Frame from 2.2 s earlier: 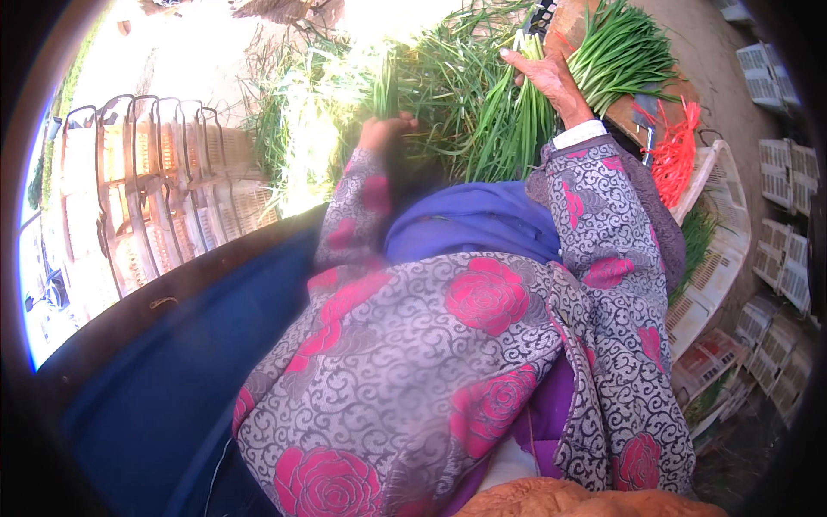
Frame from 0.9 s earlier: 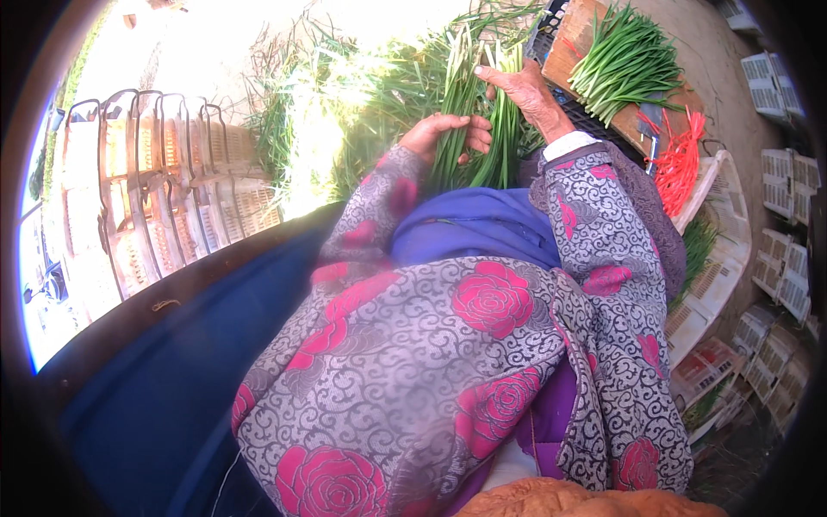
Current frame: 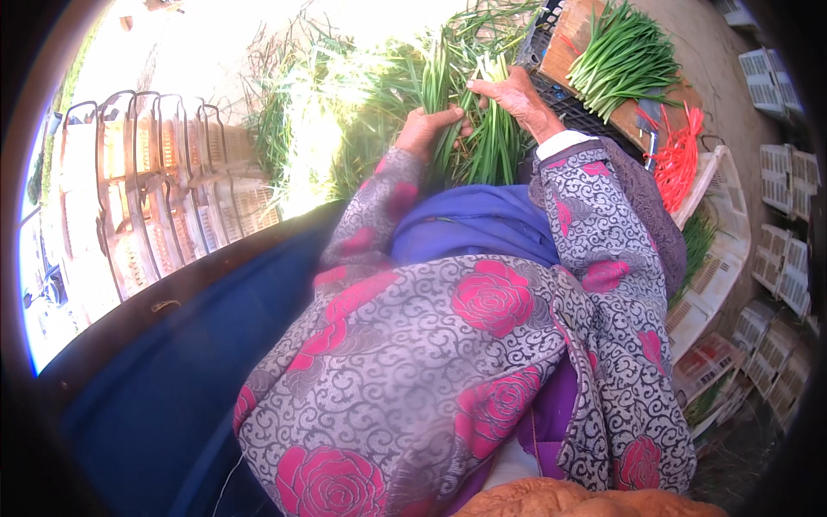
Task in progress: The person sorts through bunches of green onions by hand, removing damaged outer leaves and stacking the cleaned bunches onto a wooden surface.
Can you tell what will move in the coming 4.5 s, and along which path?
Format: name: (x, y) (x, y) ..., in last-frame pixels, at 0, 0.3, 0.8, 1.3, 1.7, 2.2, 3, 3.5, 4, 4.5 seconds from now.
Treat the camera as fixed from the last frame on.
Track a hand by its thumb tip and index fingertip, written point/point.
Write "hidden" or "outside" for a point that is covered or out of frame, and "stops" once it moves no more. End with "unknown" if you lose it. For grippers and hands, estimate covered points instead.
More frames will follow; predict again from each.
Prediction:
bunch of green onions with white stems: (496, 123) (505, 129) (509, 128) (505, 127) (504, 129) (528, 132) (514, 111) (520, 111) (510, 112) (528, 100)
small handful of green onions: (434, 93) (423, 87) (413, 86) (438, 87) (435, 88) (430, 91) (451, 107) (426, 117) (455, 116) (400, 131)
left hand: (458, 111)/(458, 108) (445, 105)/(444, 102) (438, 100)/(438, 96) (470, 107)/(463, 100) (464, 106)/(466, 105) (459, 108)/(460, 108) (455, 127)/(482, 130) (434, 107)/(457, 99) (450, 128)/(490, 145) (399, 120)/(424, 114)
right hand: (471, 83)/(475, 80) (476, 99)/(474, 92) (484, 97)/(484, 93) (477, 84)/(480, 84) (477, 91)/(477, 92) (499, 88)/(508, 90) (496, 56)/(498, 54) (524, 58)/(525, 52) (493, 57)/(490, 63) (554, 36)/(543, 35)

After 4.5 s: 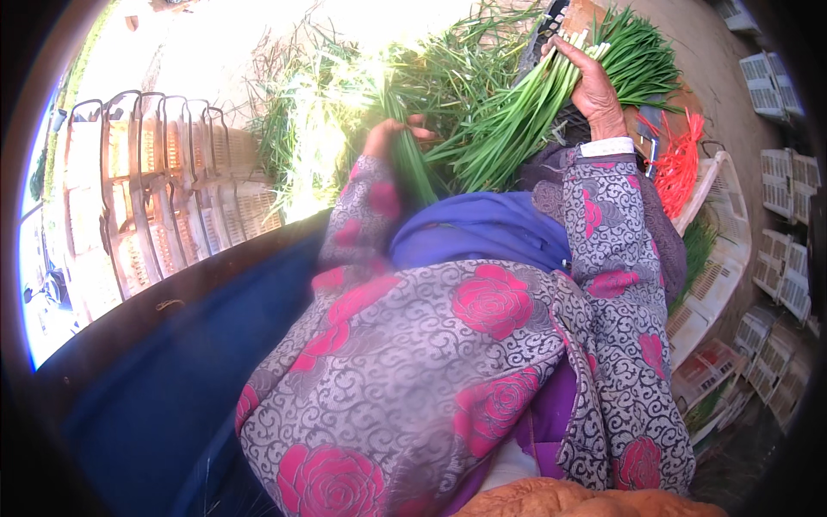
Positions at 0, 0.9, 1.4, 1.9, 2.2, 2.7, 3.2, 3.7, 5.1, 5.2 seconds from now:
bunch of green onions with white stems: (530, 106) (501, 131) (506, 135) (504, 138) (501, 131) (497, 135) (500, 137) (512, 129) (527, 122) (525, 130)
small handful of green onions: (403, 136) (452, 121) (411, 99) (439, 104) (420, 97) (435, 100) (429, 97) (406, 96) (412, 132) (425, 130)
left hand: (403, 125)/(427, 120) (448, 117)/(476, 117) (431, 105)/(435, 104) (455, 117)/(458, 114) (445, 110)/(445, 107) (453, 113)/(450, 107) (451, 108)/(451, 106) (434, 106)/(436, 107) (405, 117)/(415, 100) (419, 117)/(434, 101)
right hand: (556, 43)/(545, 42) (473, 90)/(475, 90) (477, 94)/(482, 95) (475, 101)/(482, 106) (477, 84)/(484, 89) (476, 108)/(479, 110) (467, 98)/(470, 94) (492, 87)/(495, 92) (531, 63)/(530, 62) (519, 77)/(515, 71)

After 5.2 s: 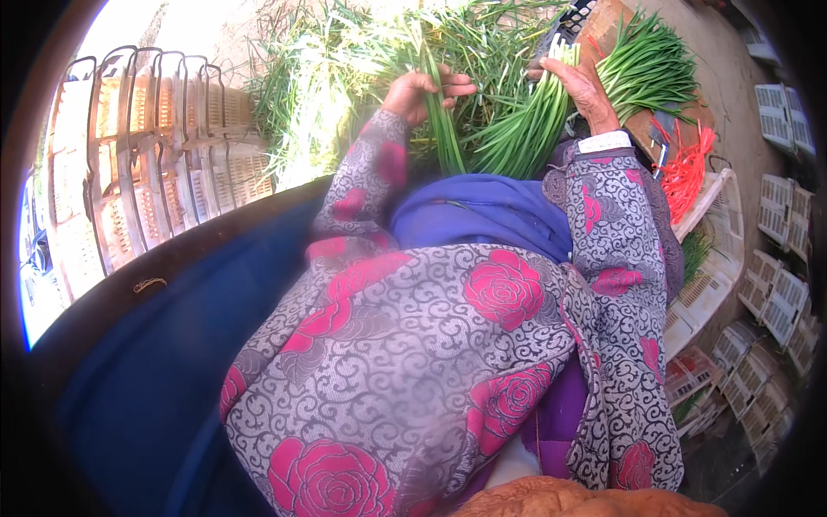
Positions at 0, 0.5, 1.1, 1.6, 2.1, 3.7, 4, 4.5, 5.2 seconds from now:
bunch of green onions with white stems: (540, 112) (519, 111) (547, 125) (519, 110) (521, 114) (538, 114) (528, 111) (555, 119) (524, 118)
small handful of green onions: (435, 101) (477, 83) (431, 66) (440, 69) (473, 84) (456, 74) (474, 82) stops
left hand: (432, 86)/(449, 72) (488, 97)/(499, 92) (440, 70)/(445, 74) (446, 70)/(451, 69) (485, 85)/(491, 88) (464, 80)/(473, 78) (486, 91)/(494, 91) (480, 96)/(481, 91) (492, 95)/(491, 100)
right hand: (542, 59)/(537, 53) (490, 57)/(493, 59) (526, 85)/(538, 84) (497, 66)/(498, 67) (503, 75)/(502, 73) (537, 63)/(535, 58) (508, 69)/(506, 66) (541, 78)/(545, 77) (500, 82)/(503, 81)

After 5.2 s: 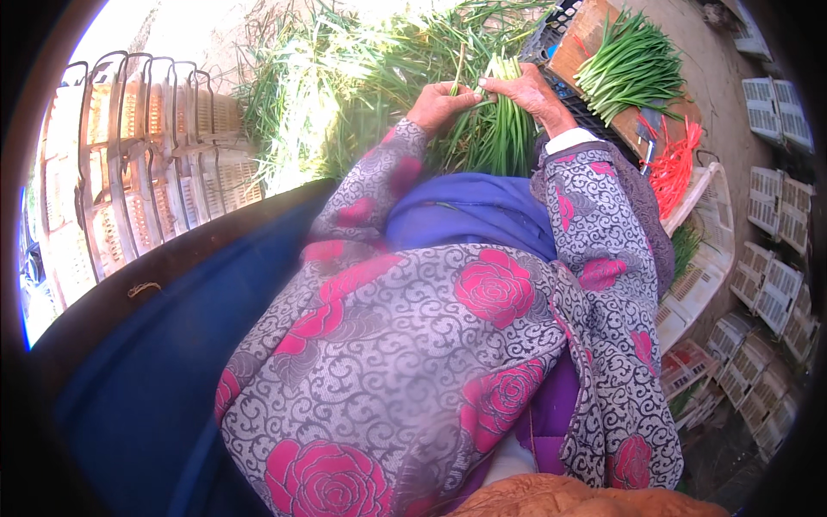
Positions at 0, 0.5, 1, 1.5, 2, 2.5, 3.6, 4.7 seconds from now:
bunch of green onions with white stems: (509, 119) (536, 120) (515, 122) (530, 127) (537, 119) (505, 119) (506, 120) (525, 117)
small handful of green onions: (457, 87) (460, 92) (465, 92) (460, 89) (423, 97) (465, 105) (475, 87) (465, 92)
left hand: (476, 97)/(476, 102) (463, 95)/(468, 97) (471, 102)/(469, 100) (460, 97)/(464, 99) (424, 111)/(421, 110) (471, 100)/(480, 110) (476, 92)/(481, 93) (464, 88)/(472, 91)
right hand: (484, 84)/(488, 83) (522, 75)/(526, 68) (491, 83)/(494, 87) (512, 95)/(517, 86) (546, 59)/(553, 52) (476, 81)/(477, 74) (479, 77)/(483, 78) (504, 74)/(505, 75)

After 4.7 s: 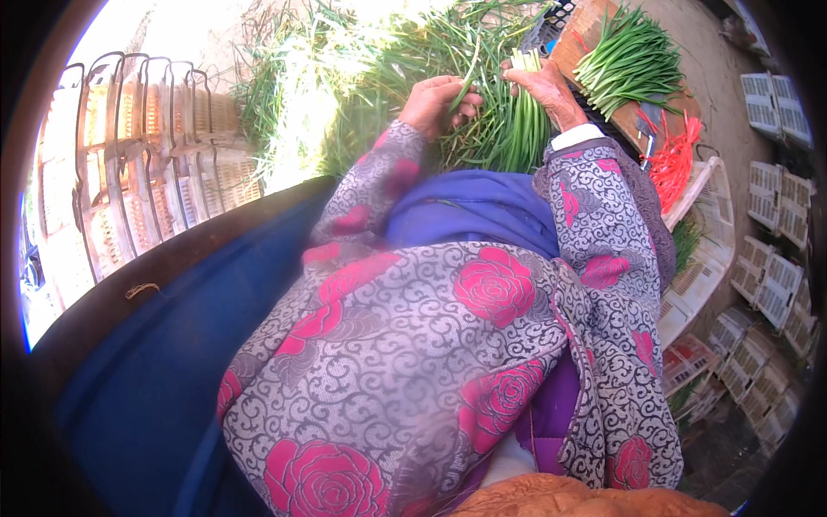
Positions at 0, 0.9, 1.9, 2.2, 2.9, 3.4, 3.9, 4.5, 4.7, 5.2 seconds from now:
bunch of green onions with white stems: (526, 114) (513, 110) (521, 112) (510, 113) (520, 113) (527, 90) (504, 38) (541, 75) (559, 63) (490, 46)
left hand: (464, 84)/(471, 88) (467, 84)/(467, 86) (471, 84)/(476, 88) (471, 88)/(476, 93) (477, 89)/(483, 95) (517, 126)/(519, 102) (446, 54)/(531, 88) (468, 165)/(452, 141) (488, 135)/(462, 92) (491, 53)/(521, 60)
right hand: (504, 70)/(505, 72) (505, 61)/(500, 62) (502, 70)/(502, 70) (490, 71)/(489, 71) (502, 78)/(495, 63) (524, 36)/(518, 32) (473, 39)/(476, 24) (580, 31)/(574, 26) (601, 27)/(598, 21) (460, 134)/(453, 123)

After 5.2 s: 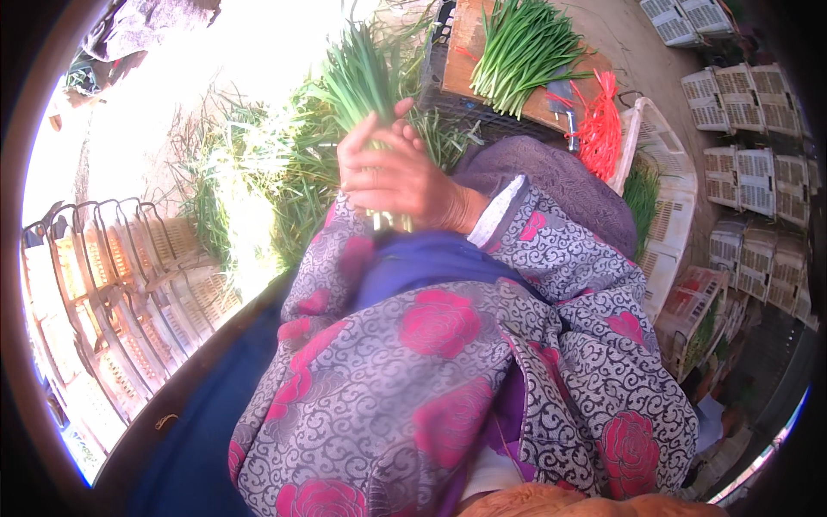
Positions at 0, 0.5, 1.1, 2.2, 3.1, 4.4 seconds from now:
bunch of green onions with white stems: (368, 114) (488, 25) (504, 44) hidden hidden hidden
large bunch of long leafy green onions: hidden hidden hidden hidden (611, 251) (616, 58)
left hand: (374, 117)/(407, 108) (489, 41)/(475, 46) (527, 88)/(480, 38) (521, 78)/(493, 33) (600, 118)/(585, 60) (631, 66)/(618, 54)
right hand: (369, 207)/(358, 201) (461, 220)/(473, 210) (541, 97)/(536, 102) (503, 122)/(496, 125) (586, 280)/(611, 277) (605, 132)/(595, 96)

